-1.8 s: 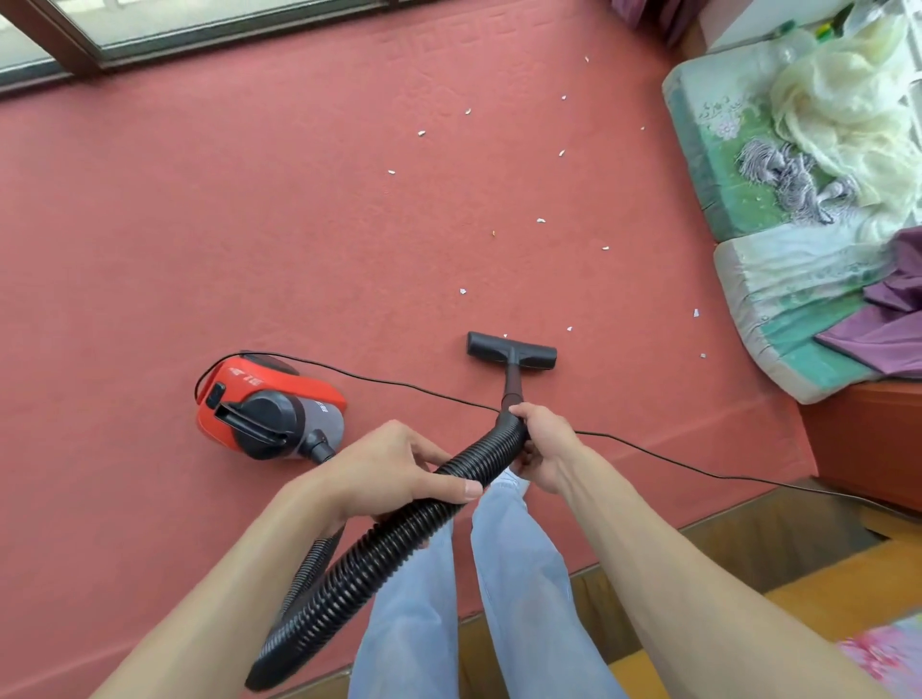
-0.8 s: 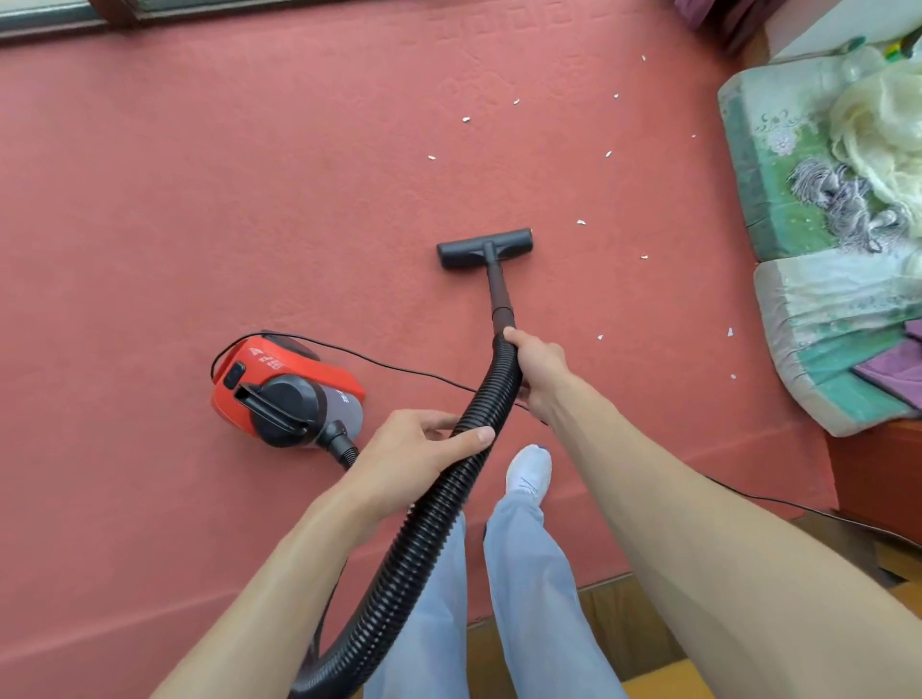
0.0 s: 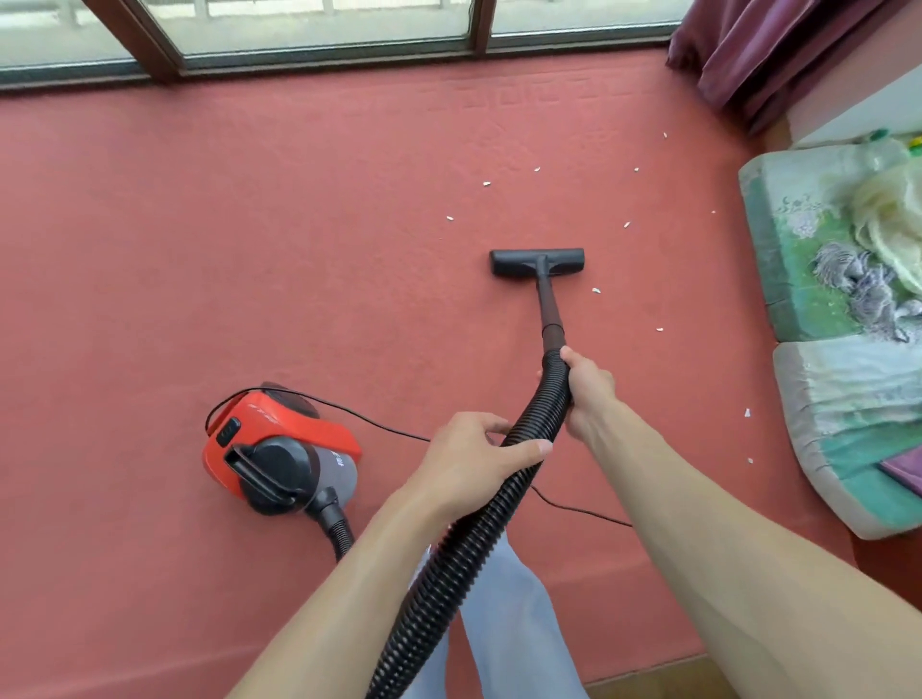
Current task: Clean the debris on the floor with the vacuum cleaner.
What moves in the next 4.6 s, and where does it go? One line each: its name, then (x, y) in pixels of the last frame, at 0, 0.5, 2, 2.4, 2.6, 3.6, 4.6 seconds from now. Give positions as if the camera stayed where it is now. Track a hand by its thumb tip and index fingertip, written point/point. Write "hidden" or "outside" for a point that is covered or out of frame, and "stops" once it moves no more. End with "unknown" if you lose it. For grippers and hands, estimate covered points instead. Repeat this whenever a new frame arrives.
black vacuum hose with wand and floor nozzle: (547, 404) (621, 406) outside outside outside outside outside
left hand: (555, 446)/(542, 442) (593, 437)/(602, 405) outside outside outside outside outside
right hand: (556, 353)/(557, 368) (636, 378)/(629, 392) outside outside outside/(898, 618) (901, 597)/(865, 586) outside/(890, 595)

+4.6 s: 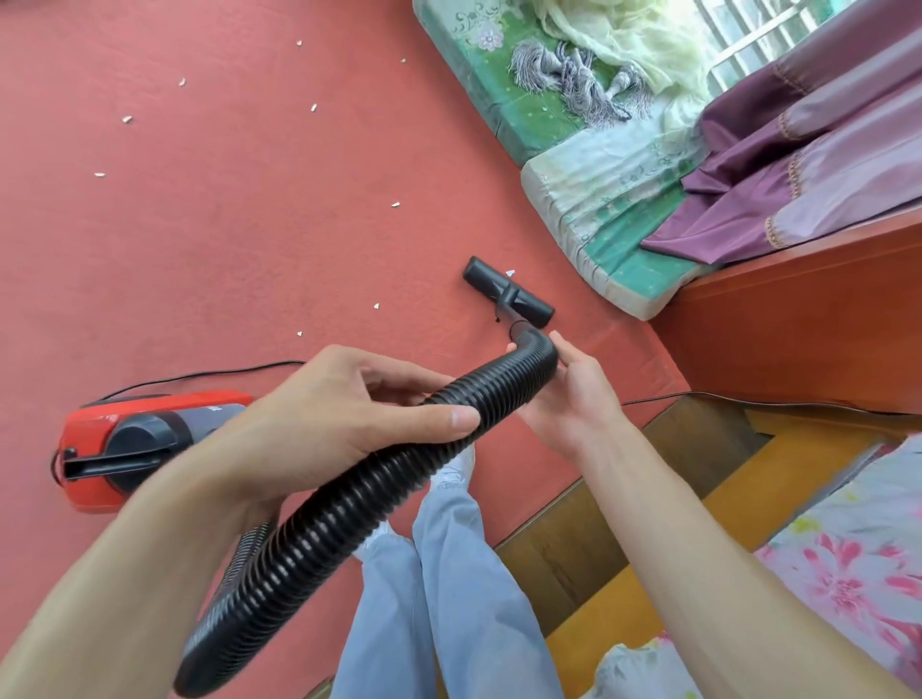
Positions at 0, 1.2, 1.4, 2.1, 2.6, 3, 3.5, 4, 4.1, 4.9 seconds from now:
black vacuum hose with wand and floor nozzle: (513, 376) (367, 301) (69, 302) hidden (255, 421) (301, 407) (329, 363) (384, 435) (393, 458) (405, 450)
left hand: (482, 425)/(491, 405) (187, 602)/(227, 565) unknown
right hand: (541, 334)/(514, 345) (364, 206)/(412, 243) (116, 95)/(196, 158) outside/(136, 90) (177, 276)/(256, 284) (253, 326)/(292, 327) (286, 331)/(316, 335) (347, 415)/(370, 406) (355, 435)/(379, 426) (367, 420)/(388, 419)

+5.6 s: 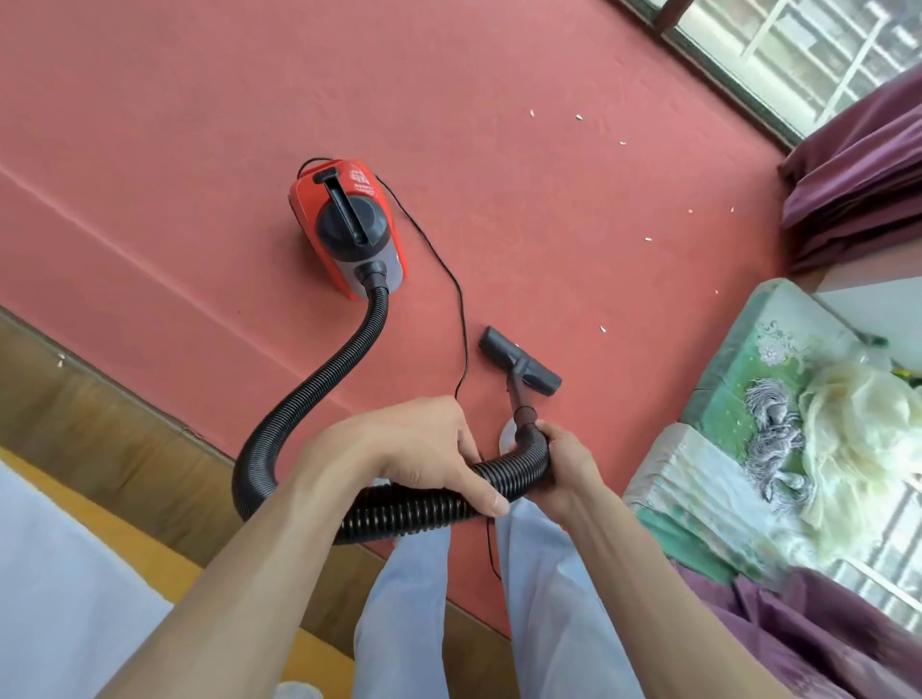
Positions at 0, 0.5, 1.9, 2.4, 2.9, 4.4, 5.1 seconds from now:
black vacuum hose with wand and floor nozzle: (520, 466) (478, 476) (737, 287) (750, 211) (764, 133) (765, 103) (767, 94)
left hand: (509, 507)/(478, 506) (459, 519)/(432, 509) (758, 284)/(742, 276) (772, 204)/(765, 201) (777, 112)/(771, 111) (756, 60)/(745, 69) (761, 54)/(748, 61)
right hand: (527, 427)/(519, 437) (490, 434)/(479, 446) (725, 272)/(707, 288) (737, 206)/(719, 227) (763, 130)/(742, 159) (765, 131)/(761, 129) (767, 107)/(746, 127)

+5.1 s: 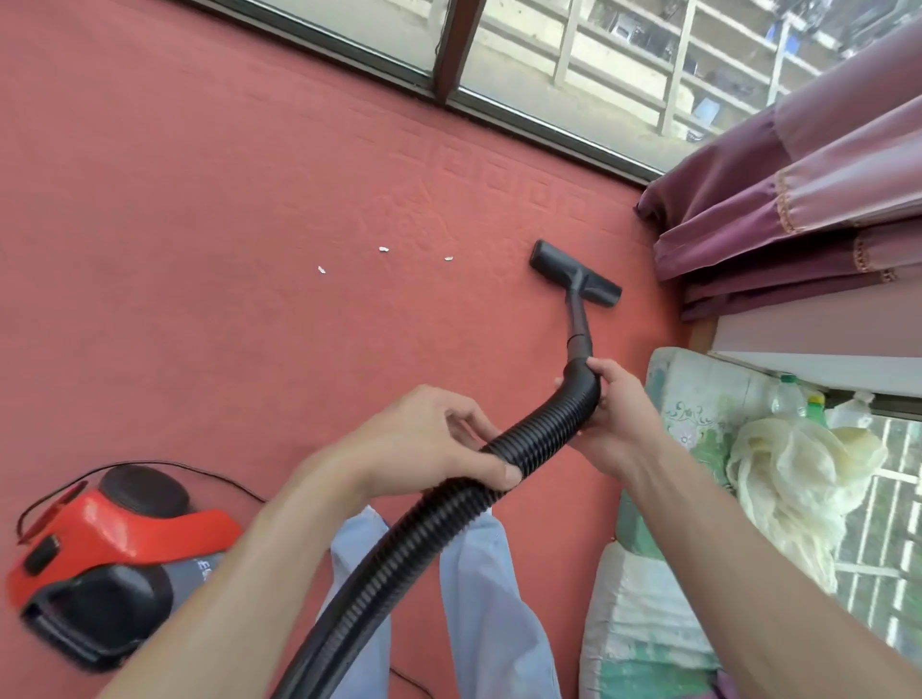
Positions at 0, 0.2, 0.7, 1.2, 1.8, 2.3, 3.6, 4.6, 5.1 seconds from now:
black vacuum hose with wand and floor nozzle: (562, 412) (551, 455) (516, 415) (456, 430) (401, 452) (331, 523) (454, 482) (585, 501) (658, 494)
left hand: (516, 479)/(506, 456) (467, 519)/(471, 490) (457, 535)/(446, 503) (428, 560)/(420, 531) (376, 582)/(378, 564) outside/(261, 691) (359, 641)/(369, 581) (527, 555)/(537, 513) (607, 560)/(621, 517)
right hand: (575, 363)/(561, 373) (567, 413)/(552, 419) (519, 349)/(520, 356) (455, 351)/(460, 363) (390, 365)/(405, 381) (331, 422)/(345, 435) (482, 396)/(471, 409) (596, 462)/(582, 461) (661, 454)/(636, 441)

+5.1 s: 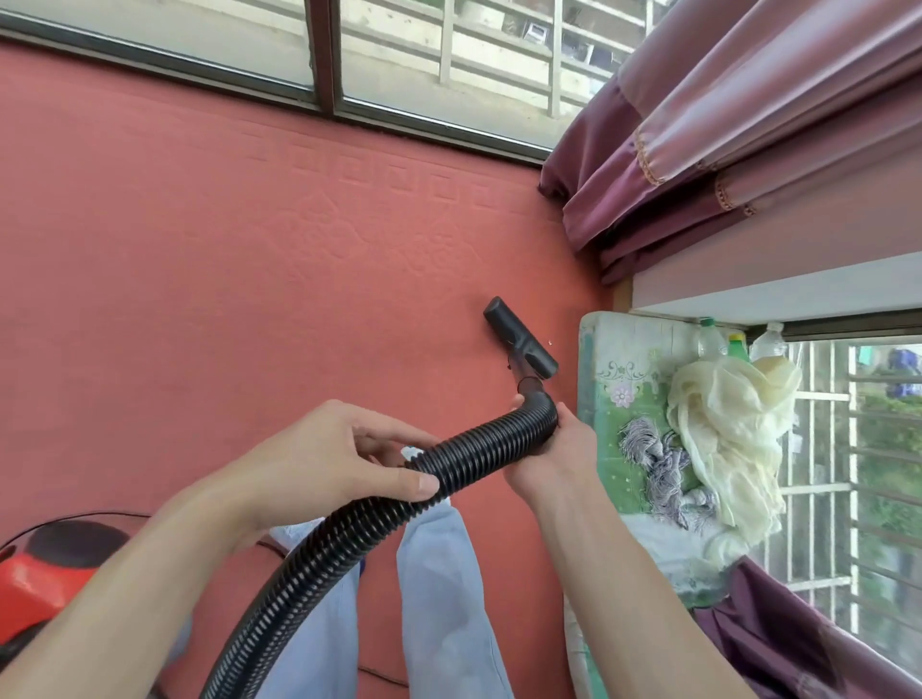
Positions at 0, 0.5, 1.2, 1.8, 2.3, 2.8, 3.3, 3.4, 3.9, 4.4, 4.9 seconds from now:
black vacuum hose with wand and floor nozzle: (519, 429) (523, 400) (510, 424) outside hidden hidden hidden hidden hidden hidden hidden
left hand: (440, 487)/(456, 448) (452, 429)/(453, 396) (462, 495)/(455, 471) outside unknown
right hand: (539, 398)/(519, 392) (543, 389)/(540, 374) (522, 382)/(509, 393) (80, 518)/(92, 533) unknown

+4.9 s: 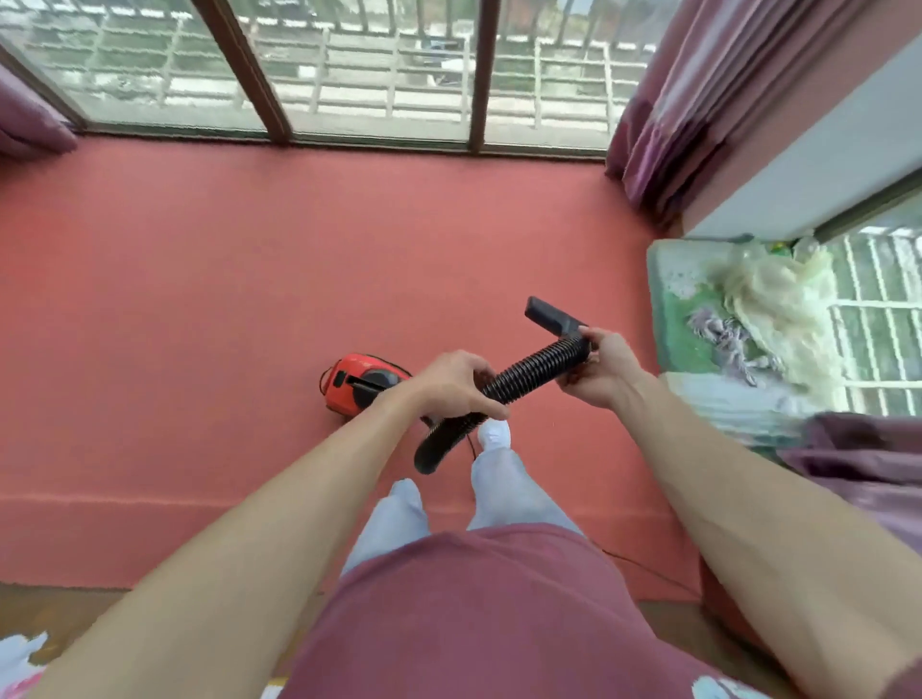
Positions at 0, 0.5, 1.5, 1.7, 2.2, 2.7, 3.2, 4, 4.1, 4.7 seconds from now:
black vacuum hose with wand and floor nozzle: (556, 357) (567, 475) (512, 479) (510, 487) (512, 470) (525, 467) (590, 427) (632, 482) (633, 499) (605, 526)
left hand: (506, 415)/(497, 396) (505, 522)/(476, 508) (497, 492)/(465, 503) (499, 501)/(468, 509) (497, 481)/(472, 494) (505, 460)/(489, 468) (595, 432)/(576, 435) (630, 469)/(616, 470) (627, 488)/(618, 489) (606, 526)/(587, 519)
right hand: (571, 335)/(574, 346) (585, 451)/(583, 465) (522, 461)/(518, 464) (521, 469)/(516, 472) (527, 451)/(521, 456) (542, 460)/(533, 460) (612, 417)/(597, 412) (645, 489)/(634, 483) (646, 506)/(635, 500) (621, 526)/(613, 523)

